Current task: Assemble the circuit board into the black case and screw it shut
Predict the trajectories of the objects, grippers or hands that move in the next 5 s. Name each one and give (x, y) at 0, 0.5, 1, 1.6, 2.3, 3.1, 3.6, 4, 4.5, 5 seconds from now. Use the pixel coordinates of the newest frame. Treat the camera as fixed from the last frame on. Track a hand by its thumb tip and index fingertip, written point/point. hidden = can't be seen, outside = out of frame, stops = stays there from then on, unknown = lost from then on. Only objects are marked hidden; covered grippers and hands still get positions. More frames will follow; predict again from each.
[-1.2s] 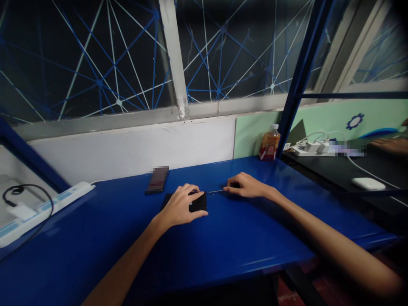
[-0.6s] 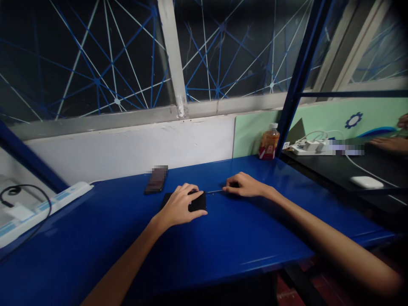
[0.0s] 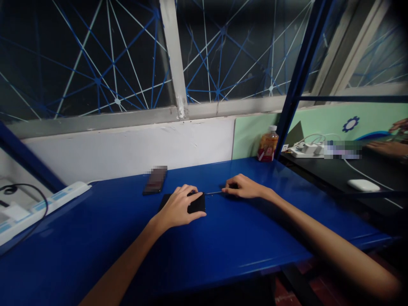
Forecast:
right hand: (224, 190)/(229, 195) (224, 193)/(227, 193) (223, 195)/(231, 198) (222, 195)/(233, 199) (224, 199)/(229, 193) (224, 195)/(229, 191) (225, 197)/(228, 190) (225, 196)/(229, 190) (223, 190)/(229, 192) (222, 194)/(229, 192)

